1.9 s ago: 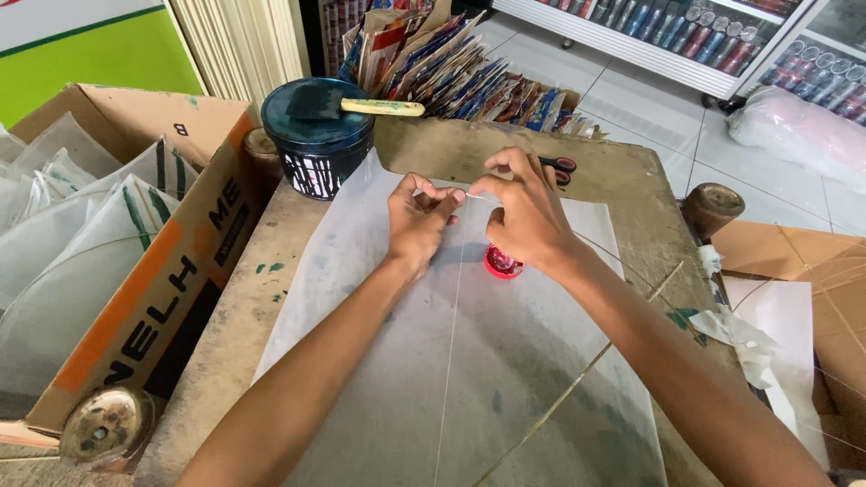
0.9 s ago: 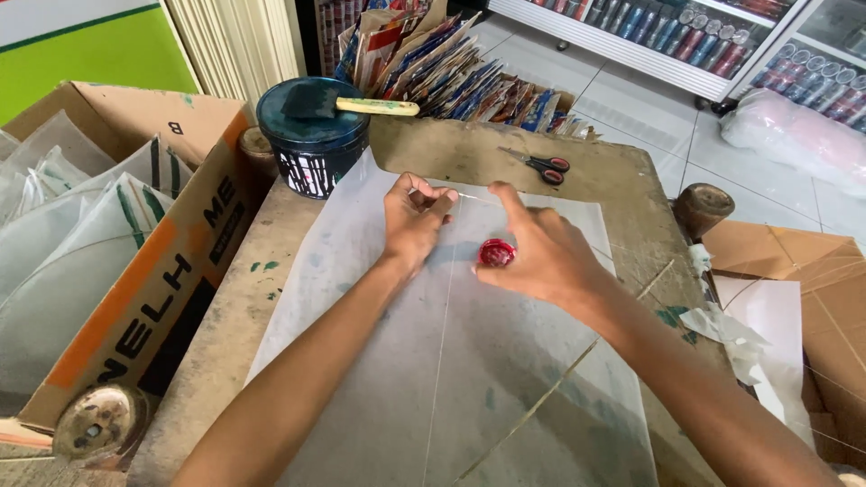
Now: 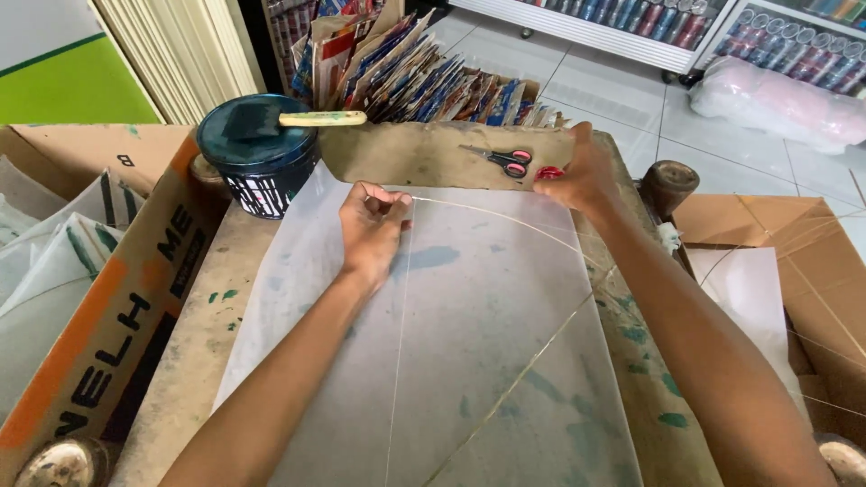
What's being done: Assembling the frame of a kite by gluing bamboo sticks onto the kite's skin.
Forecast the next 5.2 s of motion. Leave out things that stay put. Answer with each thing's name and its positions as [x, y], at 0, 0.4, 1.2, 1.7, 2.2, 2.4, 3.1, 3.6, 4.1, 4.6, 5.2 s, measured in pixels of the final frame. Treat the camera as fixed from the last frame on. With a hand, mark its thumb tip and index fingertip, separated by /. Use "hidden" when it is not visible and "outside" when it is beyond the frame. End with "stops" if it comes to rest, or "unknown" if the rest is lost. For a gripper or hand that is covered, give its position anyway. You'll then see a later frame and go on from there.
bamboo and string kite frame: [537, 356] [534, 360] [538, 360] [533, 358] [542, 350] [533, 347] [471, 271] [633, 235] [506, 130] [465, 193] [456, 252]
left hand: [407, 195]/[389, 197] [407, 196]/[390, 197] [407, 190]/[385, 187] [543, 200]/[545, 180] [591, 151]/[586, 148] [577, 150]/[570, 148] outside outside outside [398, 13]/[430, 22] [413, 99]/[429, 107]
right hand: [530, 188]/[567, 139] [549, 175]/[577, 131] [517, 210]/[498, 172] [517, 122]/[518, 44] [513, 110]/[515, 5] [510, 118]/outside [661, 34]/outside outside [668, 231]/[695, 165] [569, 302]/[570, 266] [556, 354]/[562, 321]

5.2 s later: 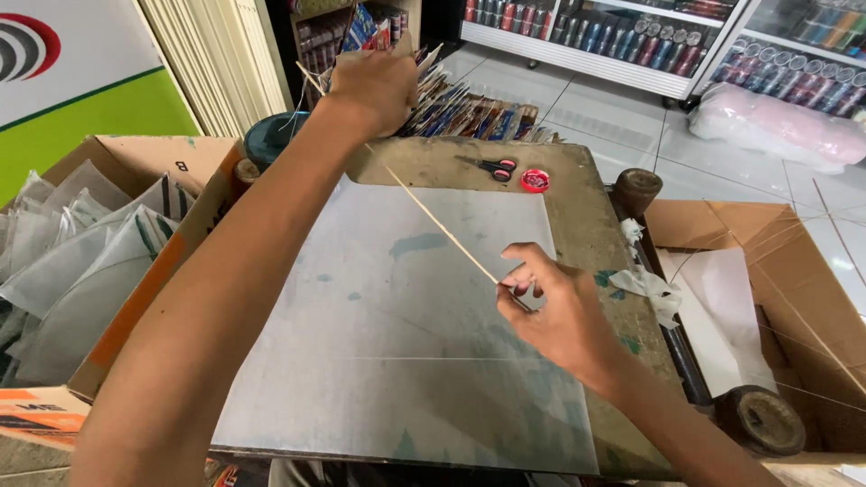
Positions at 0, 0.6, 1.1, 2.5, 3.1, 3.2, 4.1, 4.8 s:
bamboo and string kite frame: [430, 216] [421, 269] [436, 277] [452, 304] [456, 316] stops
left hand: [401, 105]/[414, 112] [383, 219]/[406, 207] [407, 238]/[421, 218] [436, 284]/[425, 228] [438, 299]/[431, 231] [438, 299]/[432, 233] [436, 300]/[429, 235] [435, 288]/[425, 231]
right hand: [502, 290]/[503, 262] [503, 344]/[505, 313] [500, 342]/[502, 309] [497, 363]/[494, 317] [498, 380]/[495, 335] stops

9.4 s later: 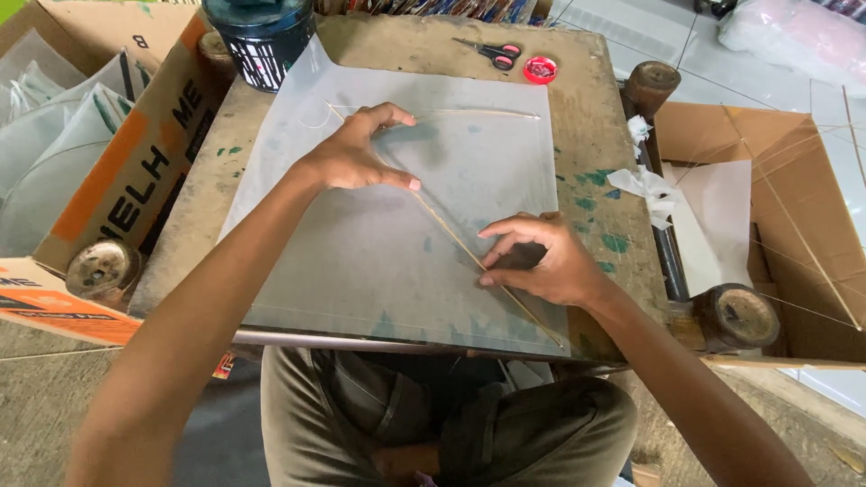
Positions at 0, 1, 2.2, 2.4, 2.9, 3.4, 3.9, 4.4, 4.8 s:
left hand: [418, 190]/[412, 124] [414, 192]/[411, 127] [410, 194]/[411, 129] [410, 194]/[413, 130] [416, 196]/[414, 131] [417, 195]/[417, 131] [417, 199]/[419, 131] [427, 214]/[438, 143] [449, 232]/[475, 173]
right hand: [477, 282]/[476, 245] [478, 281]/[477, 244] [484, 282]/[474, 240] [487, 291]/[472, 244] [508, 314]/[493, 255] [534, 321]/[519, 249] [533, 321]/[516, 256] stops

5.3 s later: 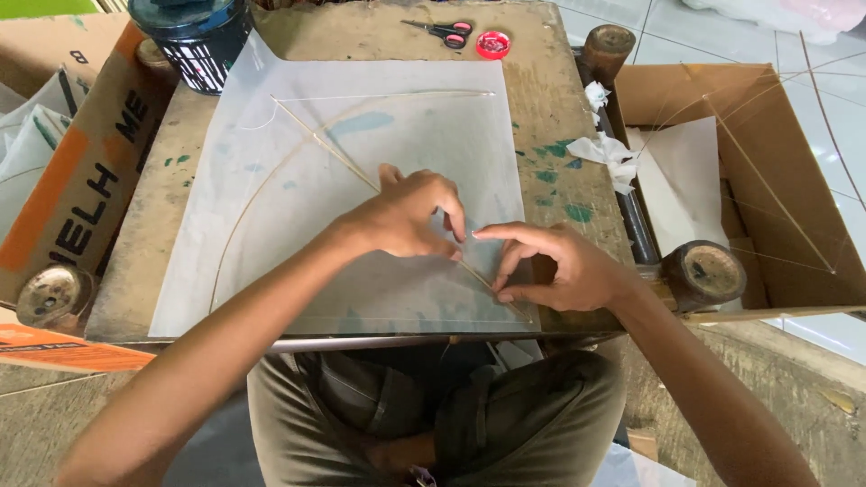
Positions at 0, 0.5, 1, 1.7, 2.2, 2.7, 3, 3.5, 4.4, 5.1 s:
left hand: [457, 257]/[463, 248] [468, 268]/[467, 265] [467, 270]/[471, 263] [481, 277]/[477, 275] [479, 277]/[479, 274] [482, 279]/[478, 275] [479, 281]/[478, 275] [482, 279]/[480, 272] [478, 279]/[464, 267] [470, 270]/[459, 264]
right hand: [499, 301]/[474, 239] [497, 299]/[477, 238] [509, 311]/[488, 242] [513, 315]/[489, 247] [518, 320]/[489, 248] [519, 322]/[486, 257] [521, 319]/[487, 258] [521, 320]/[486, 261] [509, 310]/[479, 265] [509, 305]/[477, 262]

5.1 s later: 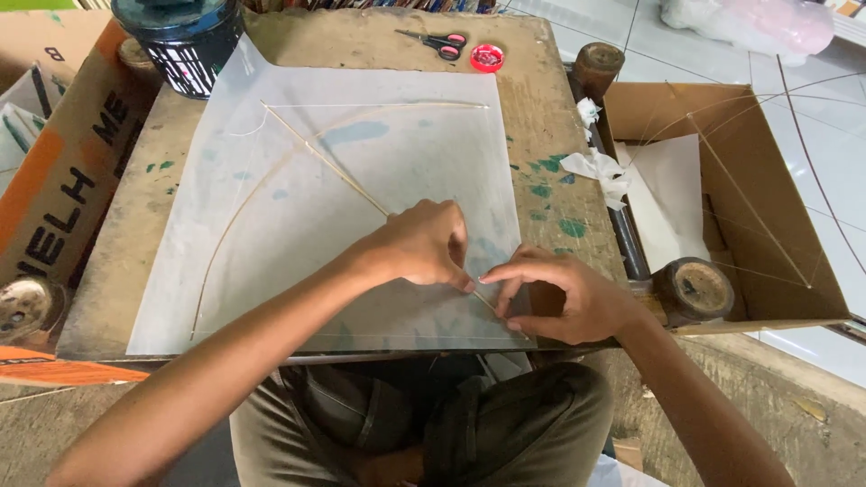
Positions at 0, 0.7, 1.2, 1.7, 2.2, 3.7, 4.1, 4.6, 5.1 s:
left hand: [467, 287]/[456, 280] [451, 267]/[444, 256] [418, 244]/[420, 240] [412, 243]/[414, 224] [380, 214]/[380, 204] [322, 161]/[316, 131] [355, 186]/[323, 130] [359, 194]/[330, 130] [359, 193]/[329, 127]
right hand: [507, 323]/[476, 279] [494, 308]/[459, 266] [481, 294]/[446, 260] [450, 271]/[416, 244] [440, 265]/[405, 239] [413, 239]/[387, 226] [410, 239]/[378, 207] [411, 243]/[383, 208] [404, 247]/[373, 202]

